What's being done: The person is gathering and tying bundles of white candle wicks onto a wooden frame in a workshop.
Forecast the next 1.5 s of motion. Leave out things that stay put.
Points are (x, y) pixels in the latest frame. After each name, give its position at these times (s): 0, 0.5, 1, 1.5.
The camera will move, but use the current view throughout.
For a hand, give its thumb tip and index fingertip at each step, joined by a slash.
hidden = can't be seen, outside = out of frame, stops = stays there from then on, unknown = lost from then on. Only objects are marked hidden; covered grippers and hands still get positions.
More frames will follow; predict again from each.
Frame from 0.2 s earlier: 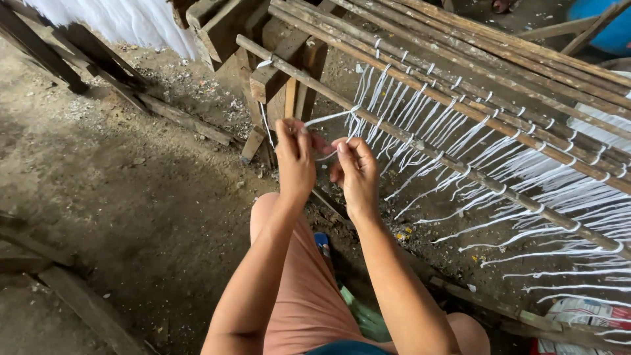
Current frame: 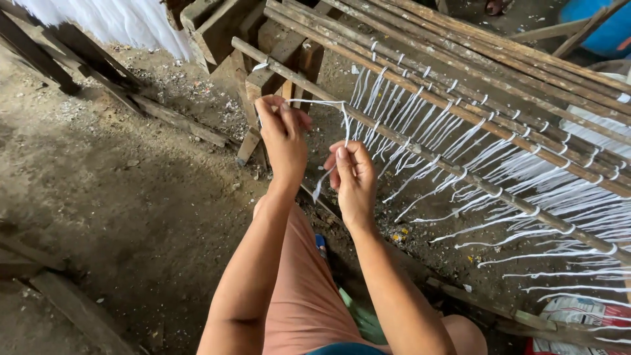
short white wick string: (340, 105) (308, 106) (314, 96) (226, 23)
left hand: (280, 106)/(286, 106) (291, 131)/(292, 129) (321, 99)/(318, 97) (210, 19)/(229, 10)
right hand: (342, 148)/(331, 151) (317, 180)/(324, 159) (337, 106)/(337, 93) (335, 98)/(339, 89)

